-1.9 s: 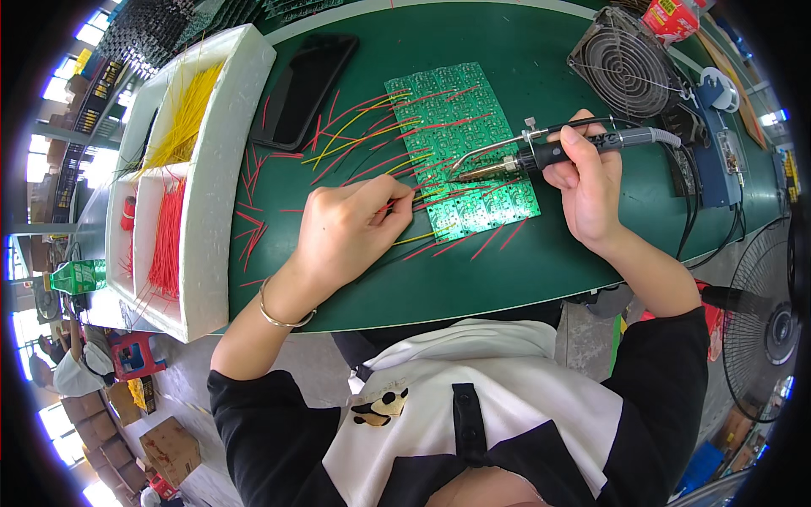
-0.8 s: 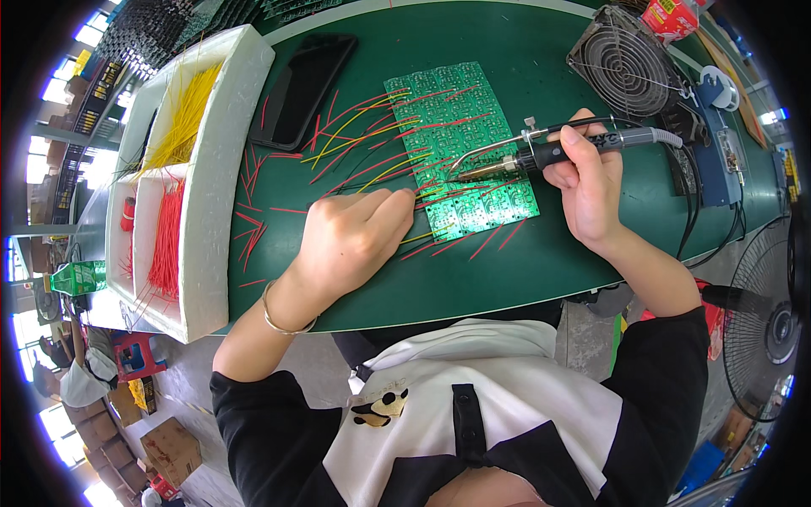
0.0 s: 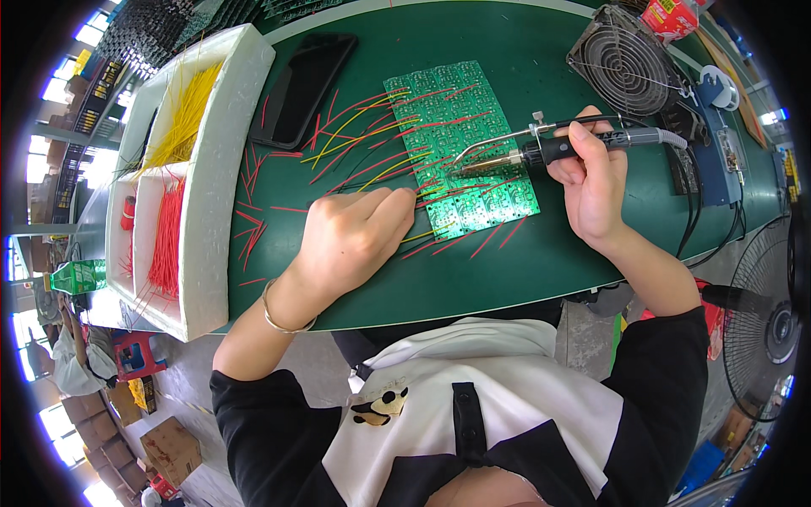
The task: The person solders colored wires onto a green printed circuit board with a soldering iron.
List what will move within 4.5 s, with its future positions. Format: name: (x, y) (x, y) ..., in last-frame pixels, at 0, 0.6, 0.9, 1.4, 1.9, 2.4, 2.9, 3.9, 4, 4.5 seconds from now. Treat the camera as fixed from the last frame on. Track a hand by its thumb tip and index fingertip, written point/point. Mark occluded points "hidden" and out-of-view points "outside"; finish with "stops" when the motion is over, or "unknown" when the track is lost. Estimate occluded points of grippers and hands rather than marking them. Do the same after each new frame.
soldering iron with solder feeder: (569, 147) (567, 147) (568, 146) (570, 145) (575, 142) (585, 136) (584, 139) (571, 149) stops
green circuit board with attached wires: (460, 148) (460, 148) (460, 148) (460, 148) (460, 148) (460, 148) (462, 148) (460, 121) stops
small bunch of red wires: hidden hidden hidden (399, 200) (370, 184) hidden hidden hidden hidden hidden
left hand: (400, 203)/(395, 209) (400, 202)/(406, 197) (402, 197)/(410, 194) (405, 195)/(403, 194) (380, 177)/(378, 179) (261, 139)/(261, 135) (425, 244)/(432, 241) (395, 197)/(401, 193) (397, 197)/(403, 193) (403, 198)/(412, 193)
right hand: (572, 127)/(577, 140) (569, 127)/(572, 142) (570, 126)/(573, 141) (572, 126)/(574, 139) (582, 123)/(581, 137) (595, 116)/(588, 128) (594, 118)/(581, 128) (573, 129)/(576, 144) stops

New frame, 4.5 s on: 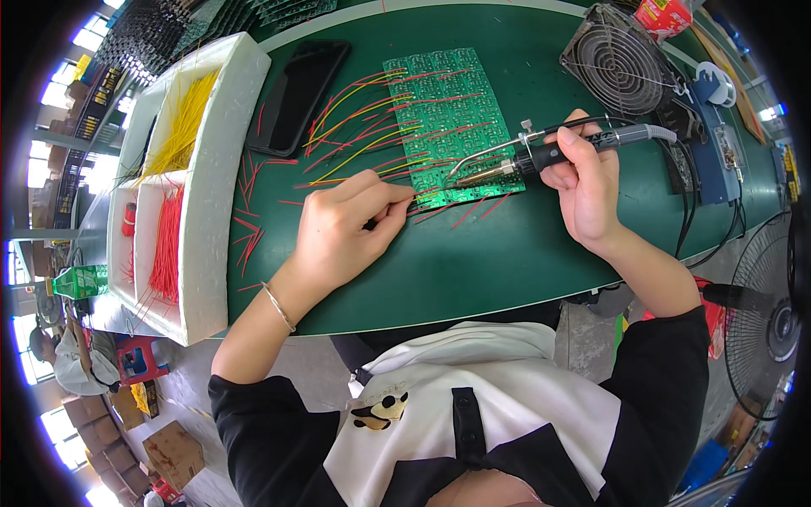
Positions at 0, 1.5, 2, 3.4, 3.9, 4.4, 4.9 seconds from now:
soldering iron with solder feeder: (561, 151) (557, 151) (556, 154) (583, 135) (586, 129) (609, 99) (622, 90)
left hand: (397, 203)/(406, 198) (397, 203)/(404, 192) (396, 203)/(405, 191) (248, 172)/(246, 147) (146, 165)/(151, 161) (154, 131)/(153, 129) (160, 130)/(158, 130)
right hand: (563, 132)/(564, 145) (558, 131)/(557, 146) (558, 135)/(559, 149) (596, 117)/(591, 127) (591, 108)/(588, 124) (610, 81)/(606, 88) (628, 81)/(623, 86)

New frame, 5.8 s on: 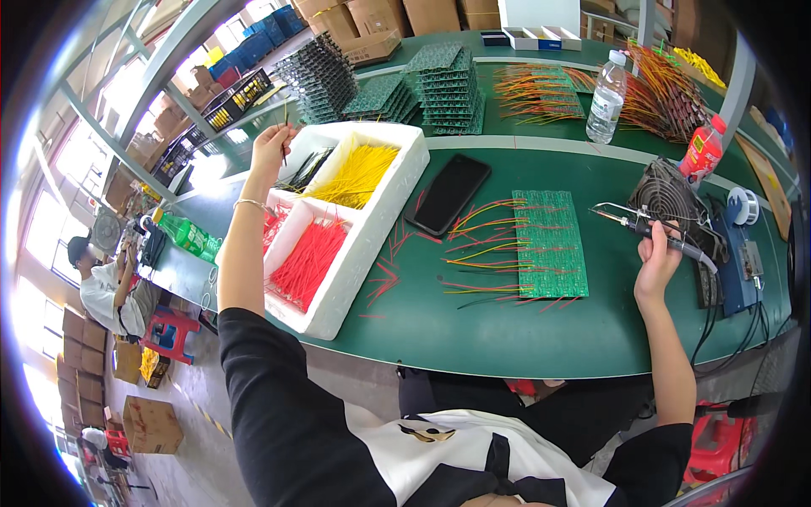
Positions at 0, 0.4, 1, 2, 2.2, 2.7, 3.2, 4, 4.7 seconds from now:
soldering iron with solder feeder: (654, 234) (650, 231) (645, 233) (640, 232) stops
small bunch of black wires: (285, 131) (293, 133) (280, 137) (278, 126) (277, 120) (274, 111) (288, 122) (294, 140) hidden
left hand: (287, 128)/(291, 125) (294, 129)/(296, 127) (290, 134)/(287, 136) (288, 107)/(282, 112) (290, 102)/(284, 105) (292, 99)/(286, 100) (294, 108)/(300, 110) (304, 147)/(302, 151) (311, 180)/(299, 183)
right hand: (658, 223)/(655, 229) (655, 221)/(653, 230) (651, 223)/(646, 227) (645, 221)/(644, 231) (645, 221)/(644, 231) (643, 223)/(642, 229) stops

